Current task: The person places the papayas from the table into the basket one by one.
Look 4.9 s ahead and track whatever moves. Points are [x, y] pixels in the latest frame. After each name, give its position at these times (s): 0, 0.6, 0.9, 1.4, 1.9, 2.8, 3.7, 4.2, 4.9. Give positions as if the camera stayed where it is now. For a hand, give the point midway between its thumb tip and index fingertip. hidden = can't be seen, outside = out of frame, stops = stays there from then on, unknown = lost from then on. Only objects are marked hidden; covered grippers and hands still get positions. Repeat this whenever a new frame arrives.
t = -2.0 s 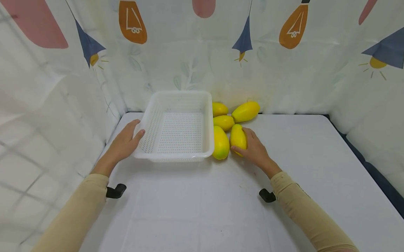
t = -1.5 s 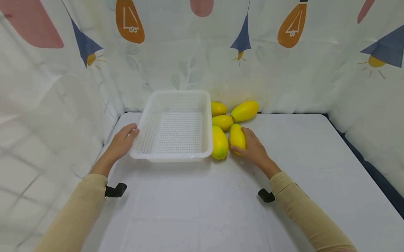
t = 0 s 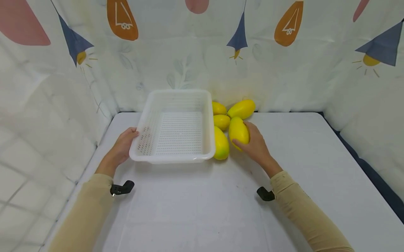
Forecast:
white plastic basket: [175, 126] [186, 126] [190, 125] [195, 125] stops
yellow papaya: [239, 134] [243, 128] [245, 125] [248, 119] [246, 117] [233, 116] [222, 119] [215, 118] [207, 123]
left hand: [132, 131] [142, 131] [147, 130] [153, 130] stops
right hand: [233, 131] [238, 125] [240, 122] [244, 118] [242, 115] [229, 114] [217, 117] [213, 117] [202, 123]

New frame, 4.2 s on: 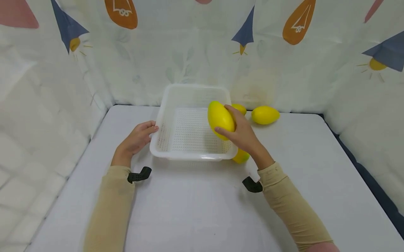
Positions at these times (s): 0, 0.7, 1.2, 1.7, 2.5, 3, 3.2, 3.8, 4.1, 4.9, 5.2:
yellow papaya: [221, 120] [212, 127] [205, 134] [196, 146] stops
right hand: [214, 116] [203, 122] [198, 127] [201, 124] [221, 116] [229, 115] [233, 114] [241, 113] [243, 113] [249, 114] [252, 115]

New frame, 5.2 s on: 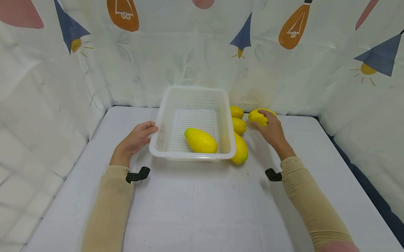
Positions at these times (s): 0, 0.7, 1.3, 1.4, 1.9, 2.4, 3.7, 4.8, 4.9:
right hand: [250, 117] [255, 117] [258, 117] stops

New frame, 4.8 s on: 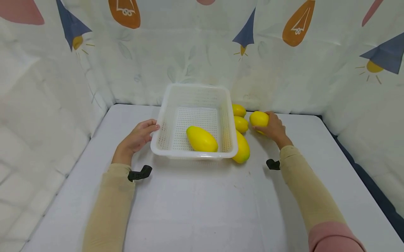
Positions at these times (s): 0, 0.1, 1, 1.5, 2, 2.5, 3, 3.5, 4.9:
yellow papaya: [260, 122] [260, 121] [257, 113] [251, 109] [244, 107] [241, 107] [233, 105] [230, 104] [222, 108]
right hand: [256, 119] [256, 119] [251, 108] [244, 105] [238, 103] [234, 104] [227, 102] [224, 100] [215, 102]

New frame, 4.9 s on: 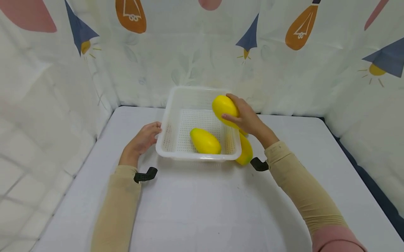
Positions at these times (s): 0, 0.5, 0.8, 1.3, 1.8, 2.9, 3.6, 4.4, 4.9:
yellow papaya: [226, 111] [213, 118] stops
right hand: [219, 104] [217, 110] [217, 109] [226, 109] [234, 110] [239, 116] [241, 123] [237, 131] [235, 134]

